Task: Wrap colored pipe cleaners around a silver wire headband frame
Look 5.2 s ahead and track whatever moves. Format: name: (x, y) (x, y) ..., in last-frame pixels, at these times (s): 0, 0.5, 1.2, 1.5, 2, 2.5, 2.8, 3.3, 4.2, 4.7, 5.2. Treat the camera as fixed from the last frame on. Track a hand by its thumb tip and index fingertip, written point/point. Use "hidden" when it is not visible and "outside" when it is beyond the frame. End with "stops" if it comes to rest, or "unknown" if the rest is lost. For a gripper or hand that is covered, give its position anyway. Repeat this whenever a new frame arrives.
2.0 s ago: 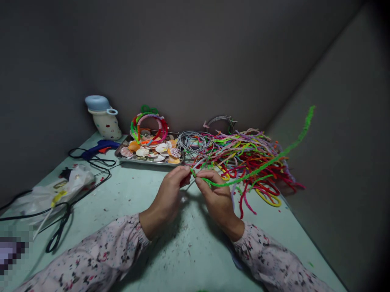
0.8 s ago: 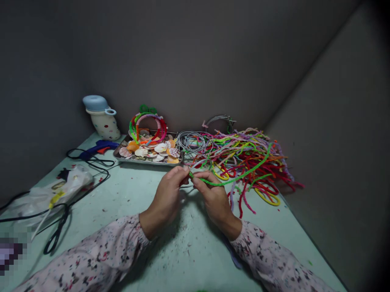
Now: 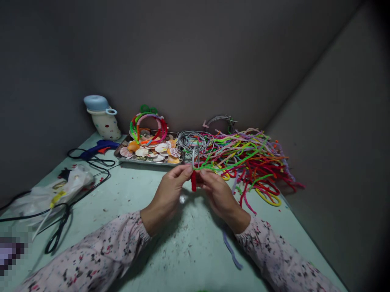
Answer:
green pipe cleaner: (229, 167) (199, 131) (187, 150) (188, 147) (185, 150) (183, 151) (183, 149) (184, 149) (181, 154) (180, 154) (178, 156)
silver wire headband frame: (194, 166) (191, 167) (197, 175) (197, 175) (195, 178) stops
left hand: (193, 168)/(195, 168) (192, 168)/(194, 172) (195, 180)/(199, 178) (195, 180)/(199, 181) (193, 181)/(195, 185) (193, 181)/(195, 185) (193, 181)/(194, 185) (194, 181)/(195, 185) (192, 181)/(195, 182) stops
right hand: (199, 172)/(194, 174) (200, 177)/(195, 175) (206, 181)/(199, 181) (202, 182)/(198, 181) (200, 184)/(198, 184) (199, 184)/(199, 184) (199, 184)/(199, 185) (199, 184)/(199, 185) (202, 182)/(198, 181) (200, 182)/(197, 176) (198, 182)/(196, 180)

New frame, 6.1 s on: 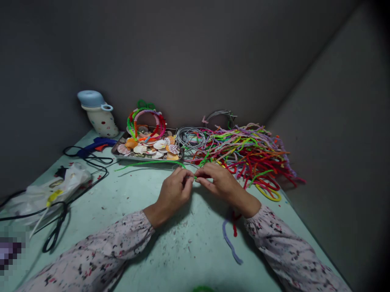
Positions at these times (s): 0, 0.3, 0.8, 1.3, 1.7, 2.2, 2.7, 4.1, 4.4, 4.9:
green pipe cleaner: (174, 162) (174, 165) (174, 164) (176, 163) (178, 162) (180, 156) (180, 161) (175, 161) (177, 159) (186, 164)
silver wire headband frame: (194, 174) (195, 175) (195, 175) (196, 172) (194, 178) (194, 170) (194, 166) (186, 167) (190, 166) (205, 153)
left hand: (192, 178)/(193, 179) (192, 179)/(194, 179) (192, 180)/(194, 178) (193, 182)/(195, 178) (192, 181)/(193, 174) (189, 177)/(190, 173) (197, 182)/(198, 180) (195, 179)/(192, 180) (195, 179)/(193, 180) (206, 204)/(213, 201)
right hand: (198, 180)/(196, 179) (199, 180)/(197, 179) (200, 181)/(198, 181) (201, 183)/(200, 184) (199, 184)/(200, 184) (200, 178)/(201, 178) (203, 174)/(203, 175) (200, 176)/(198, 177) (203, 173)/(201, 174) (215, 163)/(215, 164)

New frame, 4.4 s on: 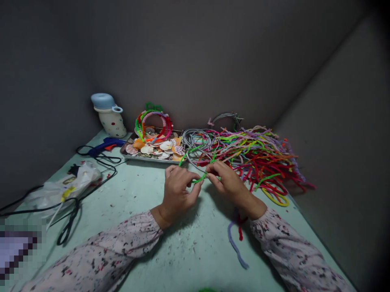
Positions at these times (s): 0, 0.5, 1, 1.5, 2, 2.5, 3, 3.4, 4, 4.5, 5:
green pipe cleaner: (183, 160) (193, 165) (168, 179) (175, 202) (176, 208) (175, 184) (175, 172) (174, 172) (174, 166) (174, 166) (180, 160)
silver wire headband frame: (196, 167) (212, 155) (204, 172) (205, 176) (205, 176) (203, 174) (202, 176) (202, 176) (201, 177) (201, 178) (203, 175)
left hand: (201, 181)/(199, 181) (212, 206)/(219, 203) (202, 183)/(208, 176) (203, 182)/(204, 181) (202, 183)/(204, 181) (202, 182)/(201, 184) (201, 182)/(200, 184) (202, 181)/(200, 182) (199, 181)/(198, 184) (199, 180)/(198, 183) (200, 179)/(203, 178)
right hand: (209, 175)/(208, 176) (221, 165)/(222, 166) (209, 182)/(207, 182) (209, 183)/(205, 183) (209, 182)/(206, 184) (207, 183)/(203, 185) (206, 184)/(202, 185) (206, 182)/(203, 184) (205, 184)/(202, 185) (205, 184)/(202, 185) (207, 180)/(204, 181)

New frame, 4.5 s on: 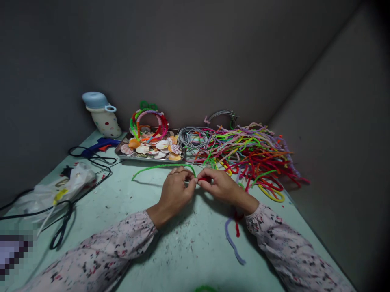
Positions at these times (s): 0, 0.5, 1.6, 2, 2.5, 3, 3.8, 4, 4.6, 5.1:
green pipe cleaner: (169, 165) (175, 159) (167, 167) (166, 169) (166, 168) (165, 165) (167, 165) (166, 167) (183, 162) (209, 190)
silver wire headband frame: (197, 176) (199, 173) (198, 171) (198, 171) (197, 172) (197, 172) (197, 172) (197, 170) (196, 165) (196, 163)
left hand: (195, 178)/(194, 181) (196, 178)/(199, 177) (196, 177)/(197, 174) (196, 177)/(196, 175) (195, 177)/(195, 176) (195, 178)/(196, 178) (195, 178)/(196, 180) (194, 178)/(196, 173) (197, 183)/(199, 172) (202, 196)/(209, 196)
right hand: (201, 182)/(198, 183) (203, 178)/(201, 179) (203, 178)/(198, 177) (203, 177)/(199, 177) (202, 177)/(199, 177) (202, 178)/(199, 178) (202, 178)/(199, 179) (204, 175)/(200, 176) (206, 168)/(204, 167) (209, 166)/(206, 166)

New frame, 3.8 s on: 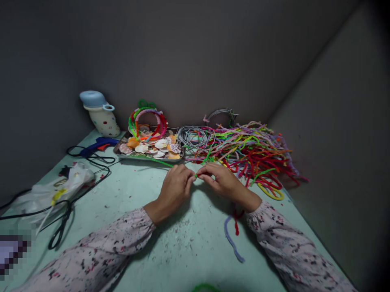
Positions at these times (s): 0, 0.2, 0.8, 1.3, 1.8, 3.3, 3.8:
green pipe cleaner: (166, 164) (165, 166) (181, 160) (208, 189) (195, 189) (187, 201) (187, 201)
silver wire headband frame: (196, 171) (196, 169) (195, 164) (195, 162) (195, 166) (196, 172) (197, 171)
left hand: (194, 177)/(195, 179) (193, 177)/(195, 172) (196, 182)/(197, 171) (201, 195)/(208, 195) (190, 173)/(192, 168) (196, 176)/(194, 175) (195, 176)/(195, 175)
right hand: (201, 177)/(198, 178) (203, 174)/(199, 175) (205, 167)/(203, 166) (208, 165)/(204, 164) (202, 172)/(200, 172) (200, 176)/(197, 176) (201, 175)/(198, 176)

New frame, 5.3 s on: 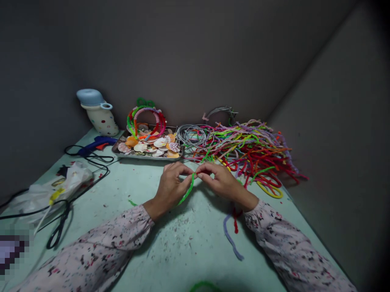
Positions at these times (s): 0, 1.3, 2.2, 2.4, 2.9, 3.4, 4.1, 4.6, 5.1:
green pipe cleaner: (184, 198) (184, 197) (183, 198) (183, 199) (187, 197) (186, 198) (185, 188) (167, 159) (162, 163)

